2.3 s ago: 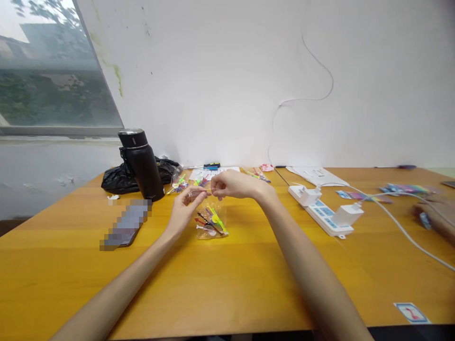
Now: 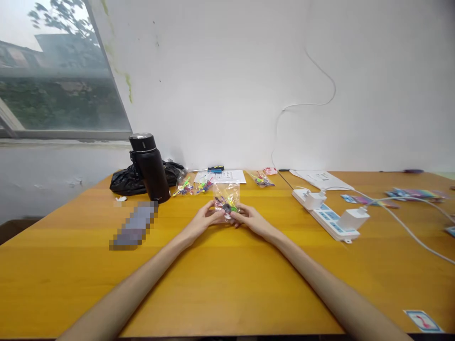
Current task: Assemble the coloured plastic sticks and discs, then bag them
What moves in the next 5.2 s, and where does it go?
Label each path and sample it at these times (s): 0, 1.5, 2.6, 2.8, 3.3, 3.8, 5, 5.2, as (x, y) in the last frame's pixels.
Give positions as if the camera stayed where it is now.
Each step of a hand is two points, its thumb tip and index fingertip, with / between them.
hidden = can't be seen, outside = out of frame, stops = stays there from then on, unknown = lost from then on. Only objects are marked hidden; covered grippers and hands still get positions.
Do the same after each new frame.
clear bag of coloured sticks and discs: (227, 203) (246, 187) (274, 187) (277, 189) (283, 188) stops
clear plastic zip bag: (203, 186) (203, 186) (203, 186) (203, 186) (203, 186) (203, 186) (233, 221) (234, 223)
left hand: (223, 210)/(225, 204) (224, 220)/(229, 220) (225, 224)/(231, 225) (225, 224)/(231, 225) (225, 224)/(231, 225) (205, 209)/(208, 202) (214, 208)/(214, 213) (222, 215)/(223, 208)
right hand: (231, 212)/(226, 209) (249, 194)/(247, 196) (278, 190)/(280, 189) (282, 192)/(285, 189) (276, 192)/(272, 188) (252, 207)/(247, 209) (249, 203)/(245, 201) (244, 206)/(241, 201)

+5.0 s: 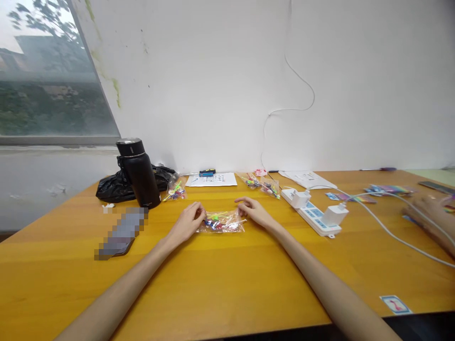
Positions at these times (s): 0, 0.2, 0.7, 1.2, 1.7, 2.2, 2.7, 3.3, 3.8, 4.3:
clear plastic zip bag: (223, 223) (223, 224) (220, 217) (216, 213) (213, 204) (212, 205) (210, 206) (203, 202) (193, 196) (190, 200)
white plastic stick: (231, 223) (230, 225) (226, 220) (222, 215) (224, 206) (224, 213) (228, 219) hidden hidden hidden
white plastic disc: hidden (230, 226) (226, 220) (223, 214) hidden hidden hidden hidden hidden hidden
green plastic stick: hidden hidden hidden hidden hidden (214, 203) (219, 209) (231, 208) stops
green plastic disc: (215, 217) (214, 219) (210, 216) (207, 210) (211, 199) (216, 203) (221, 210) (232, 208) stops
yellow stick with disc: hidden hidden hidden (213, 210) (208, 198) (208, 201) (212, 207) (224, 209) (228, 210) (228, 210)
blue stick with disc: (210, 224) (211, 229) (208, 220) (205, 211) (203, 202) (199, 203) (204, 207) (221, 216) stops
red stick with disc: (218, 226) (219, 230) (211, 223) (208, 218) (213, 215) (218, 212) (221, 216) (236, 215) hidden hidden
left hand: (205, 210)/(205, 215) (212, 217)/(213, 210) (217, 229)/(215, 206) (214, 224)/(211, 199) (210, 209)/(199, 186) (209, 210)/(204, 190) (211, 211)/(206, 192) (203, 203)/(198, 188) (178, 189)/(186, 187) (188, 197)/(174, 184)
right hand: (239, 204)/(235, 202) (235, 207)/(232, 203) (234, 202)/(233, 195) (230, 210)/(227, 208) (233, 205)/(232, 204) (228, 215)/(222, 202) (225, 222)/(224, 218) (239, 213)/(235, 213) stops

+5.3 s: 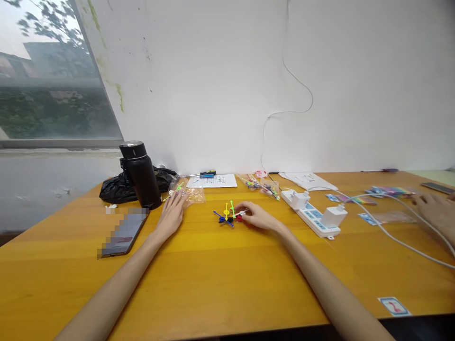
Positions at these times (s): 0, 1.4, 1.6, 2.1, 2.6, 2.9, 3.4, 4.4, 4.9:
white plastic stick: (240, 214) (238, 201) (238, 199) (218, 211) (220, 225) (218, 227) (219, 224) hidden hidden
white plastic disc: (241, 214) hidden hidden (219, 218) (219, 225) (217, 226) (217, 226) hidden hidden
left hand: (182, 207)/(189, 194) (194, 213)/(199, 209) (203, 213)/(209, 208) (222, 221)/(222, 220) (222, 224)/(219, 229) (222, 225)/(219, 231) (223, 227)/(223, 232) (222, 225)/(222, 230) (220, 221)/(222, 231)
right hand: (242, 217)/(235, 212) (243, 200)/(239, 201) (237, 201)/(236, 201) (219, 216)/(218, 217) (221, 219)/(220, 223) (222, 223)/(221, 228) (223, 224)/(222, 229) (222, 223)/(220, 226) (221, 221)/(220, 224)

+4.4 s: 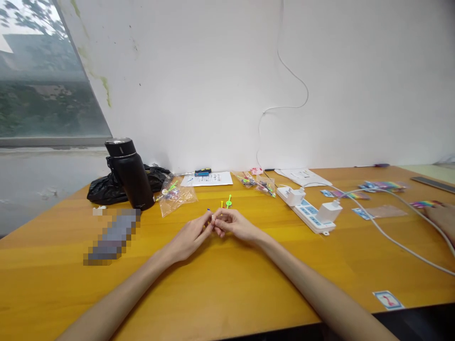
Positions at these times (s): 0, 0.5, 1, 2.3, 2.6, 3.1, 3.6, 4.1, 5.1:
white plastic stick: hidden hidden (203, 223) (225, 190) (214, 197) stops
white plastic disc: hidden hidden (202, 213) (198, 215) (197, 216) (198, 217) (198, 213) (207, 212) (234, 191)
yellow stick with disc: (222, 206) (222, 206) (222, 206) (222, 206) (222, 206) (222, 206) (214, 214) (216, 215) (220, 218)
left hand: (216, 224)/(217, 230) (214, 220)/(216, 231) (205, 210)/(209, 217) (208, 213)/(208, 217) (208, 214)/(210, 218) (208, 213)/(209, 218) (205, 215)/(208, 214) (213, 218)/(215, 219) (211, 222)/(214, 213)
right hand: (216, 222)/(215, 225) (215, 221)/(214, 223) (211, 223)/(207, 225) (237, 191)/(236, 194) (226, 194)/(227, 195) (228, 192)/(227, 194) (218, 211)/(217, 213) (215, 216)/(208, 207) (235, 194)/(236, 193)

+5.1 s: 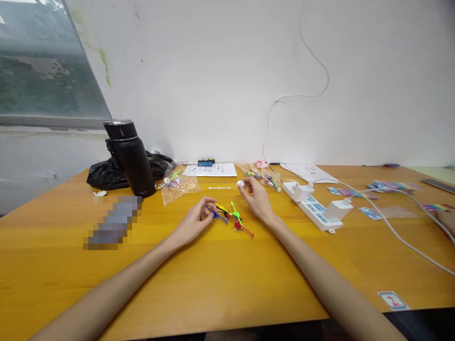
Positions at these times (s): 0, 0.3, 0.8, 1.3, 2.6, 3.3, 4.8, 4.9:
white plastic disc: (241, 184) (256, 192) stops
green plastic stick: (236, 213) (236, 213) (237, 215) (238, 206) (219, 202) (216, 213) (224, 189) (226, 194)
green plastic disc: (236, 214) (236, 214) (236, 215) (237, 204) (219, 208) hidden hidden hidden
left hand: (215, 214)/(218, 205) (216, 216)/(221, 211) (216, 216)/(221, 214) (220, 213)/(222, 208) (221, 211)/(223, 212) (220, 215)/(220, 221) (207, 197)/(209, 207) (211, 201)/(211, 211)
right hand: (241, 187)/(242, 185) (256, 191)/(260, 193) (235, 203)/(238, 208) (236, 192)/(237, 198) (222, 209)/(216, 206) (219, 215)/(221, 218) (238, 192)/(237, 197) (239, 192)/(240, 197)

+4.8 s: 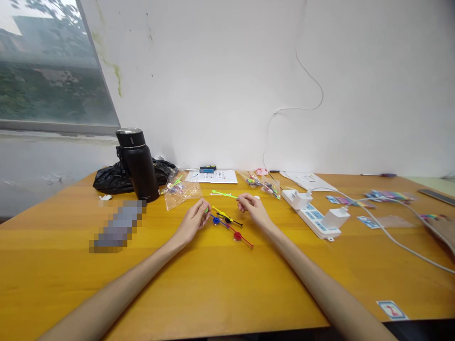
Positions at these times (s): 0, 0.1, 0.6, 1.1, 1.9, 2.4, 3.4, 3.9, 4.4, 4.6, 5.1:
green plastic disc: hidden hidden (215, 216) (216, 214) (239, 200) (268, 203) stops
left hand: (209, 202)/(210, 212) (213, 206)/(213, 216) (223, 220)/(222, 220) (222, 218)/(223, 217) (222, 225)/(225, 211) (221, 225)/(226, 214) (221, 224)/(226, 216) (212, 214)/(215, 209) (212, 216)/(216, 213) (212, 216)/(217, 215) (217, 215)/(217, 217)
right hand: (238, 198)/(238, 203) (240, 198)/(240, 203) (230, 194)/(234, 200) (228, 209)/(226, 207) (239, 203)/(239, 200) (267, 202)/(271, 198) (235, 207)/(233, 198) (230, 222)/(234, 223) (229, 217)/(230, 221) (230, 214)/(230, 221) (230, 214)/(232, 220)

